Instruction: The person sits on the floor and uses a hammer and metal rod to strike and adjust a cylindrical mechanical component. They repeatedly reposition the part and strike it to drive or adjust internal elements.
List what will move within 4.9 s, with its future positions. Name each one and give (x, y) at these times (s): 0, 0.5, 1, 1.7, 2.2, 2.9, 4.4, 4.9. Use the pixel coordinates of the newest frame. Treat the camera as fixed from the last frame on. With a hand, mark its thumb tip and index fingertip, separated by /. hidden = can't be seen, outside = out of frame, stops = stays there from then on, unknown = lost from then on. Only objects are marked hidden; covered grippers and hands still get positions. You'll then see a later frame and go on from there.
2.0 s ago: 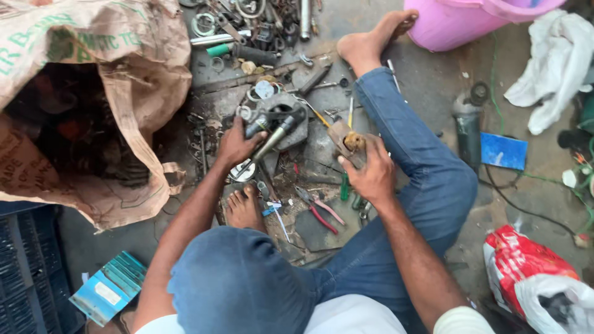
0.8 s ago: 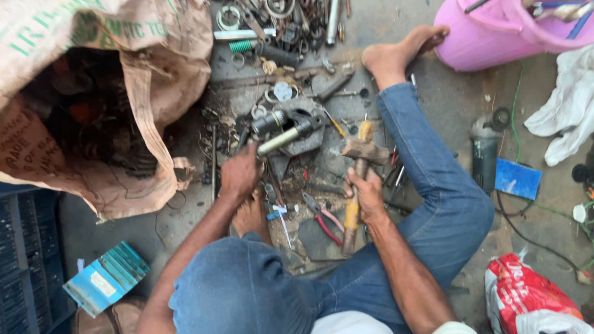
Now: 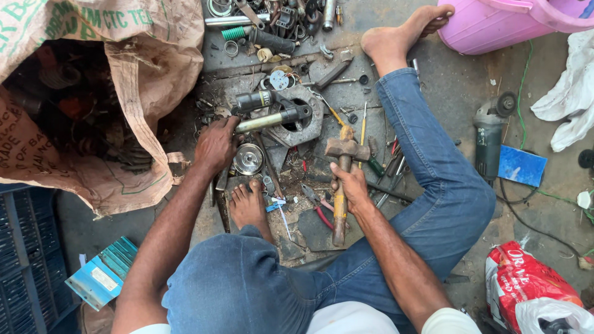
wooden-handled hammer: (343, 176) (339, 182) (336, 181) (336, 187) stops
steel punch rod: (212, 188) (212, 188) (212, 188) (212, 188) (213, 168) (214, 154) (352, 101) (351, 106)
left hand: (243, 136)/(237, 122) (245, 130)/(240, 113) (243, 128)/(238, 111) (245, 132)/(241, 113) (218, 146)/(207, 133) (214, 165)/(206, 162) (318, 123)/(325, 104) (321, 125)/(330, 104)
right hand: (332, 166)/(336, 167) (324, 175)/(337, 173) (322, 175)/(337, 173) (318, 137)/(317, 120) (308, 127)/(307, 110) (309, 126)/(308, 109) (319, 121)/(321, 117) (324, 122)/(325, 111)

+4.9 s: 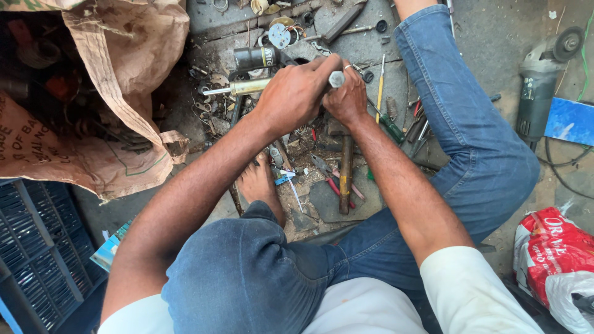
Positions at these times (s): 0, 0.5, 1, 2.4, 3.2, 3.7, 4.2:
wooden-handled hammer: (346, 156) (346, 156) (347, 155) outside (344, 167) (332, 172) (337, 171)
cylindrical shock absorber with black canister: (257, 83) (256, 85) (253, 92) (253, 92) (253, 92) (253, 92) (299, 79)
steel punch rod: (329, 83) (330, 90) (338, 85) (321, 107) (295, 65) (307, 52) (290, 57)
left hand: (322, 92)/(331, 66) (327, 96)/(335, 72) (327, 88)/(339, 67) (318, 99)/(333, 80) (312, 70)/(312, 66) (315, 59)/(317, 62) (300, 68)/(306, 63)
right hand: (331, 84)/(332, 72) (331, 97)/(338, 78) (333, 166)/(348, 159) (587, 241)/(558, 197) (335, 168)/(338, 171) (322, 165)/(339, 146) (265, 98)/(261, 93)

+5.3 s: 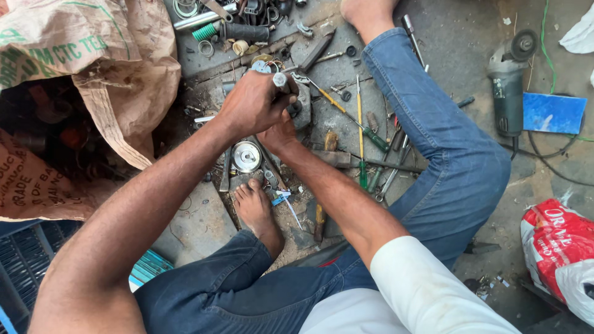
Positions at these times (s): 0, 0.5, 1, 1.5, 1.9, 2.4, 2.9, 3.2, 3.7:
wooden-handled hammer: (324, 184) (324, 184) (324, 184) (327, 182) (338, 175) (398, 151) (359, 148) (464, 182) (438, 119)
steel punch rod: (278, 87) (280, 90) (288, 95) (291, 93) (304, 92) (312, 93) (313, 95) (305, 98) (307, 89)
left hand: (294, 101)/(291, 95) (294, 101)/(291, 95) (298, 101)/(295, 99) (302, 100)/(300, 98) (305, 102)/(296, 101) (313, 104)/(306, 100) (313, 108)/(308, 102) (313, 107)/(309, 103) (303, 95)/(297, 96)
right hand: (251, 120)/(256, 102) (250, 120)/(257, 104) (311, 184)/(327, 164) (317, 195)/(327, 188) (329, 172)/(330, 170) (378, 176)/(400, 133) (359, 166)/(383, 130) (433, 194)/(456, 167) (415, 152)/(425, 123)

